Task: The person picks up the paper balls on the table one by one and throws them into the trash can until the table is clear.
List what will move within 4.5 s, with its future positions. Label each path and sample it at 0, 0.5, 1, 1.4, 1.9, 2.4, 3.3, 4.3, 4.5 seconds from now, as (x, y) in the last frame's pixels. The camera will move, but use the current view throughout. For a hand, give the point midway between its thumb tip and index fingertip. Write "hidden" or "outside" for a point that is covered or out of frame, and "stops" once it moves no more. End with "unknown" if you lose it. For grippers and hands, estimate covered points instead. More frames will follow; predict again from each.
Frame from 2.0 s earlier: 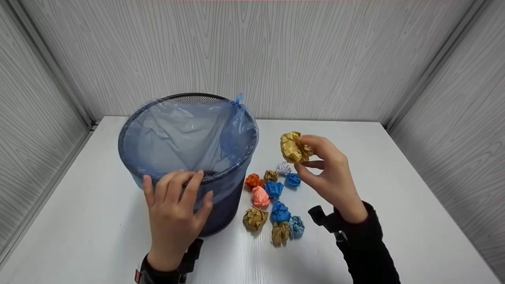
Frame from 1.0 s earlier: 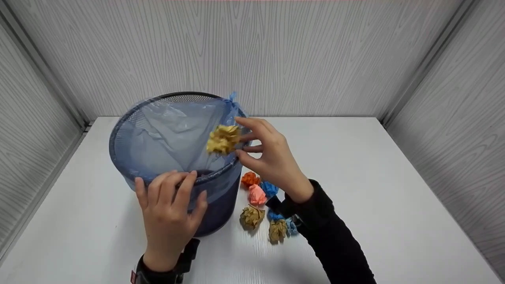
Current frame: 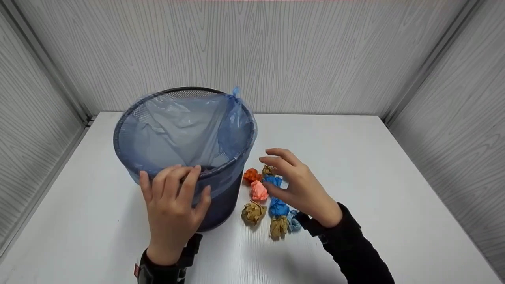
tan paper ball: (253, 213) (253, 213) (251, 214) (251, 215) (255, 196) (262, 180) (221, 142) hidden hidden
right hand: (258, 170) (248, 196) (244, 211) (245, 213) (248, 193) (259, 176) (214, 137) (219, 145) (234, 150)

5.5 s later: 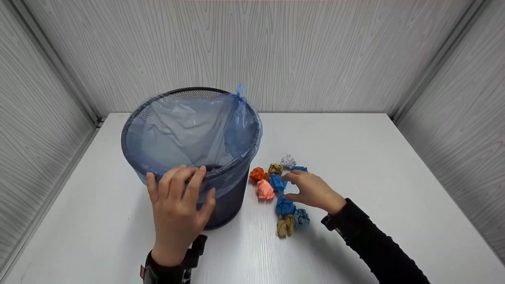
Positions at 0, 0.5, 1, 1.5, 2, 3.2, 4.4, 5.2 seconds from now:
blue paper ball: (285, 206) (282, 204) (283, 203) (290, 178) (277, 155) (230, 145) hidden hidden
right hand: (278, 186) (274, 200) (275, 199) (281, 174) (268, 152) (218, 138) (272, 205) (272, 222)

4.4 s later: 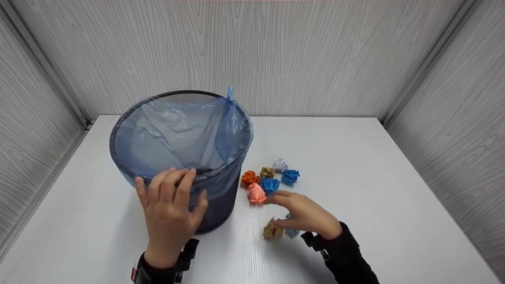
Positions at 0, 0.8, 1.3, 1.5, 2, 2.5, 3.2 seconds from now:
tan paper ball: (273, 230) (270, 230) (270, 224) (271, 217) (273, 207) (270, 173) (219, 165)
right hand: (263, 209) (264, 226) (263, 224) (265, 219) (265, 207) (263, 175) (220, 141)

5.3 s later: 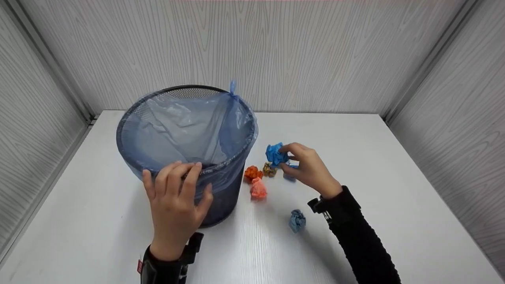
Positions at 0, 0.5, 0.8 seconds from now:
blue paper ball: (276, 155) (251, 121) (211, 162)
right hand: (276, 157) (256, 126) (230, 131)

